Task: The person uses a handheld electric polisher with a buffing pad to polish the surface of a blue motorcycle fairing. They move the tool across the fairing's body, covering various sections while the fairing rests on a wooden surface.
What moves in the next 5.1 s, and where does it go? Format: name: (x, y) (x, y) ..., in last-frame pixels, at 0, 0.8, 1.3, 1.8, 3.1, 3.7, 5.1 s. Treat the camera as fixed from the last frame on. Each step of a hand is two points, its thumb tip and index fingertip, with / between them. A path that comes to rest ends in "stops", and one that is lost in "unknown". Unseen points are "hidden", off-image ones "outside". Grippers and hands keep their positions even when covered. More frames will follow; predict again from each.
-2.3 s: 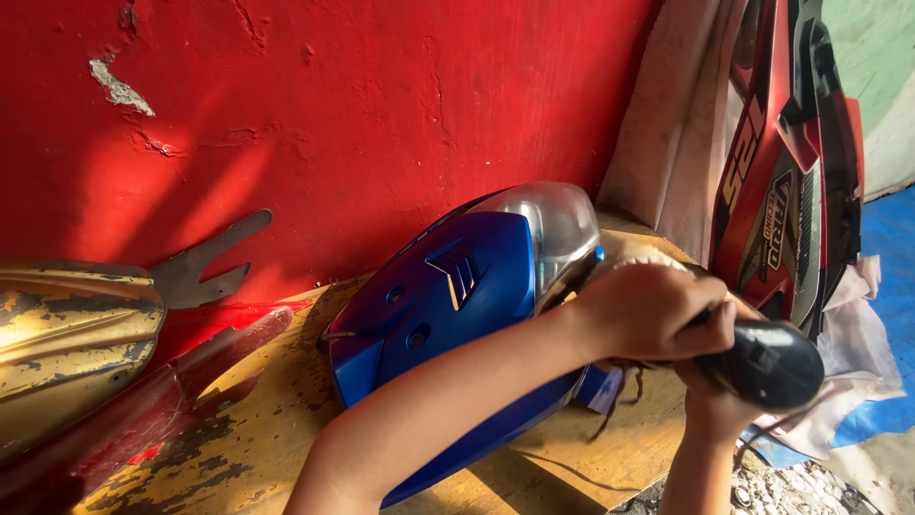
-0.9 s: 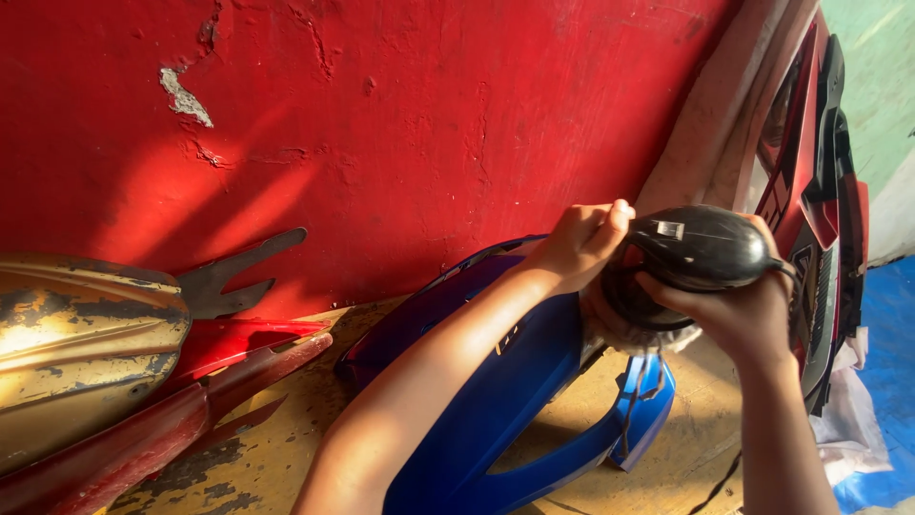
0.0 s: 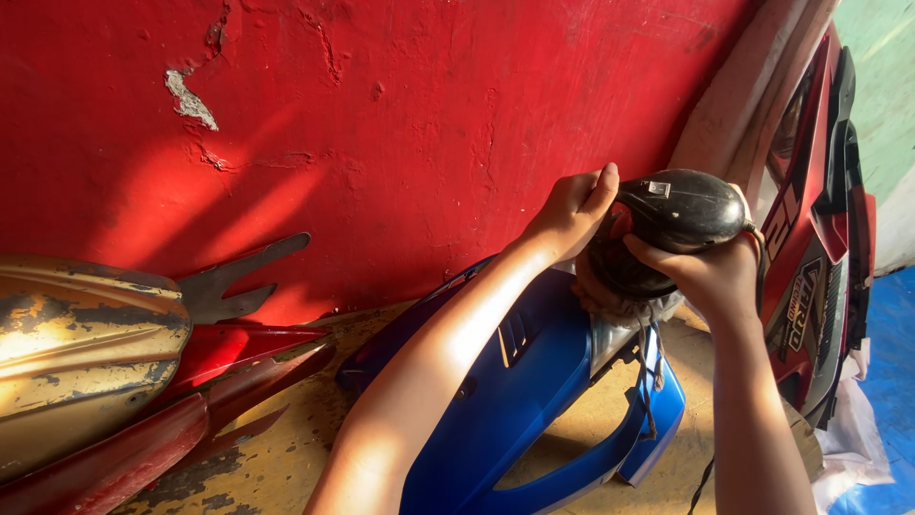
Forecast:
black electric polisher with buffing pad: (655, 240) (638, 219) (627, 215) (607, 221) (570, 263) (562, 297) (485, 349)
left hand: (616, 168)/(601, 207) (591, 152)/(579, 194) (581, 141)/(573, 185) (560, 150)/(550, 196) (506, 209)/(527, 242) (503, 250)/(510, 272) (417, 320)/(436, 342)
right hand: (633, 246)/(667, 199) (625, 230)/(644, 180) (610, 220)/(631, 177) (589, 224)/(610, 188) (547, 284)/(576, 216) (538, 315)/(565, 251) (473, 381)/(497, 302)

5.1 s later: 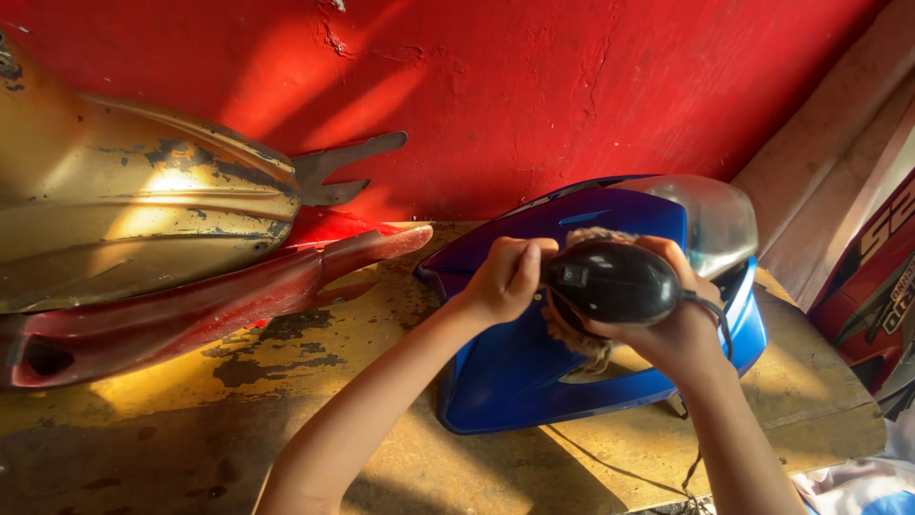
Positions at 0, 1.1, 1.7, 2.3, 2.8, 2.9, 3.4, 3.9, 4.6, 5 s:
black electric polisher with buffing pad: (603, 289) (561, 308) (545, 346) (543, 352) (506, 349) (508, 342) (485, 349) (479, 358) (688, 431) (721, 449)
blue motorcycle fairing: (579, 286) (579, 286) (579, 286) (579, 286) (579, 286) (579, 286) (579, 286) (579, 286) (579, 286) (606, 288)
left hand: (542, 246)/(550, 273) (467, 305)/(495, 329) (490, 372)/(492, 390) (578, 418)/(512, 315) (557, 373)/(502, 320) (560, 370)/(502, 311) (540, 367)/(475, 321) (532, 376)/(463, 328) (603, 494)/(628, 462) (449, 284)/(449, 283)
right hand: (584, 318)/(628, 245) (538, 341)/(587, 282) (535, 350)/(583, 328) (546, 357)/(582, 350) (494, 371)/(518, 319) (493, 356)/(518, 308) (479, 367)/(495, 316) (480, 378)/(490, 323) (704, 477)/(751, 439) (758, 488)/(795, 457)

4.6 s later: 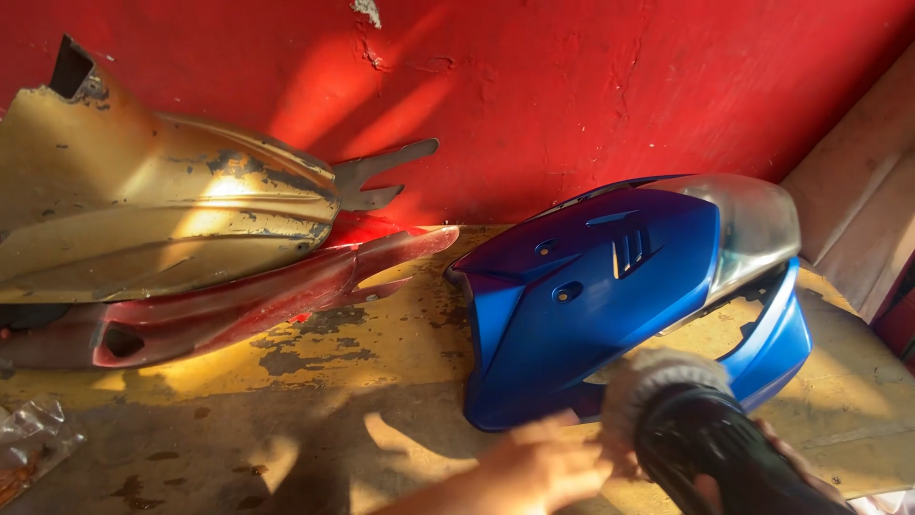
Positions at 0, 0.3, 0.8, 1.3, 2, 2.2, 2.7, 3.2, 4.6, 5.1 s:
black electric polisher with buffing pad: (701, 436) (748, 461) (761, 472) (777, 487) (759, 286) (761, 274) (796, 400) (787, 445) (805, 428) (805, 428)
blue motorcycle fairing: (615, 286) (607, 289) (607, 276) (616, 284) (601, 297) (600, 291) (599, 288) (602, 288) (594, 283) (623, 277)
left hand: (598, 489)/(625, 459) (465, 284)/(466, 283) (468, 297)/(474, 298) (520, 341)/(526, 338) (507, 334)/(514, 340) (530, 310)/(518, 327) (527, 312)/(524, 311) (530, 311)/(518, 317) (521, 310)/(512, 314) (530, 317)/(514, 312)
right hand: (716, 484)/(766, 447) (784, 503)/(827, 472) unknown

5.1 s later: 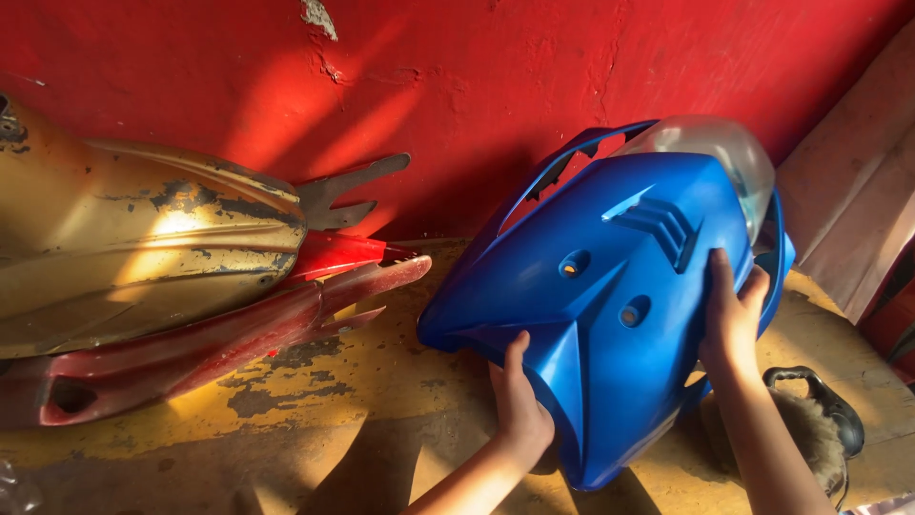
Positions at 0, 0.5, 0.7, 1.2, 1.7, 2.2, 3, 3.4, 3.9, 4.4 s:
black electric polisher with buffing pad: (808, 426) (808, 426) (808, 426) (808, 426) (808, 426) (774, 447) (855, 471) (837, 496) (837, 508) (783, 470)
blue motorcycle fairing: (622, 286) (612, 323) (611, 322) (609, 330) (619, 309) stops
left hand: (523, 338)/(505, 326) (571, 431)/(535, 424) (583, 434)/(543, 431) (602, 459)/(582, 441) (873, 436)/(850, 421) (832, 397)/(790, 396) outside/(903, 455) (896, 488)/(868, 484) (863, 481)/(846, 485) (754, 444)/(727, 454)
right hand: (717, 257)/(735, 259) (707, 269)/(717, 251) (698, 268)/(708, 251) (694, 278)/(699, 259) outside (855, 471)/(820, 481) (791, 443)/(872, 445) (788, 462)/(835, 469) (768, 463)/(833, 457) (710, 461)/(800, 437)

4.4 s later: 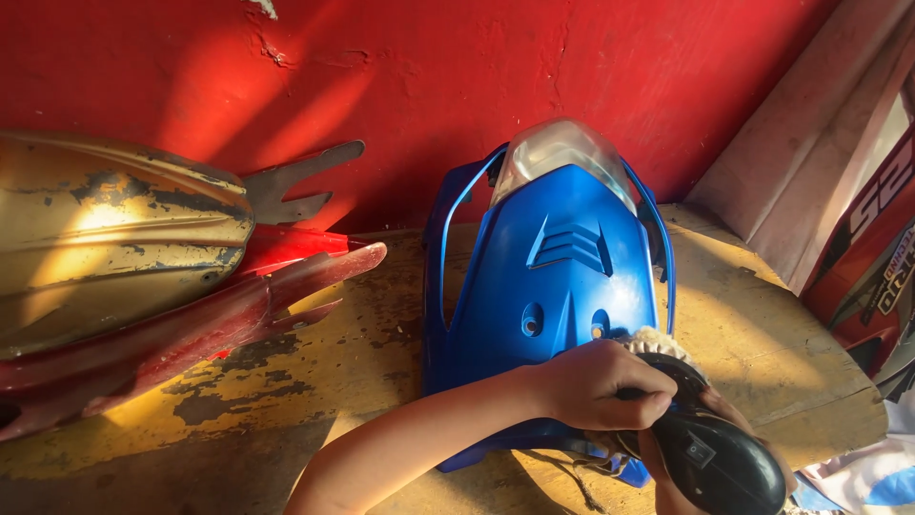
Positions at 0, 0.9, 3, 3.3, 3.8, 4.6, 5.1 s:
black electric polisher with buffing pad: (691, 426) (602, 400) (712, 446) (704, 456) (658, 397) (574, 355) (529, 352)
left hand: (658, 402)/(639, 414) (543, 379)/(526, 395) (722, 477)/(697, 475) (739, 499)/(740, 487) (642, 400)/(622, 400) (532, 367)/(522, 370) (486, 361)/(475, 362)
right hand: (635, 425)/(710, 396) (575, 423)/(653, 384) (684, 462)/(744, 429) unknown

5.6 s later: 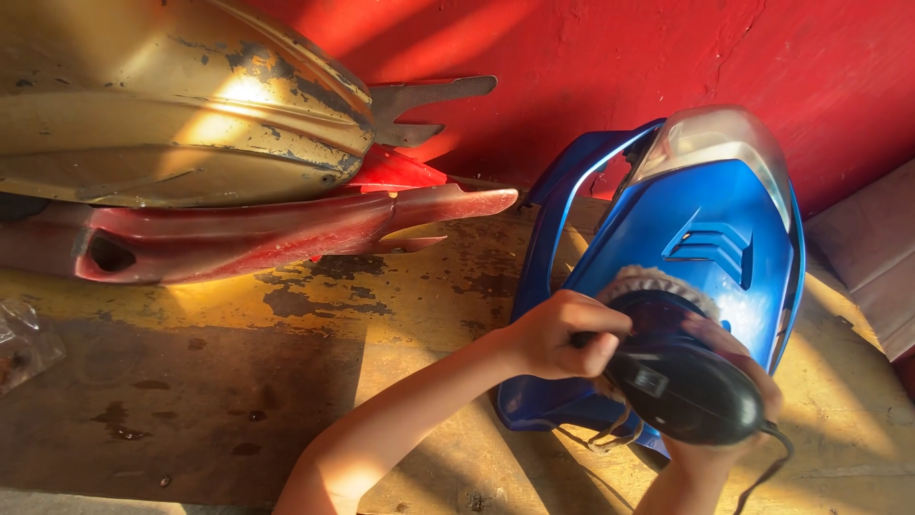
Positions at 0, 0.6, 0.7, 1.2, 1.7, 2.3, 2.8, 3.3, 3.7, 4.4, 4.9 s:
black electric polisher with buffing pad: (672, 358) (667, 394) (652, 401) (615, 402) (594, 409) (567, 404) (526, 414) (522, 414) (543, 386) (486, 318) (501, 330)
left hand: (618, 345)/(604, 347) (609, 387)/(595, 382) (600, 405)/(582, 395) (556, 450)/(544, 449) (512, 454)/(521, 461) (499, 465)/(503, 480) (470, 471)/(494, 481) (460, 483)/(496, 477) (470, 437)/(522, 432) (425, 369)/(459, 391) (441, 382)/(469, 405)
right hand: (634, 369)/(730, 358) (657, 403)/(724, 405) (665, 412)/(707, 406) (660, 429)/(672, 392) (634, 432)/(640, 402) (595, 417)/(597, 392) (540, 423)/(543, 390) (524, 439)/(535, 400) (536, 407)/(554, 356) (490, 361)/(483, 270) (504, 376)/(499, 279)

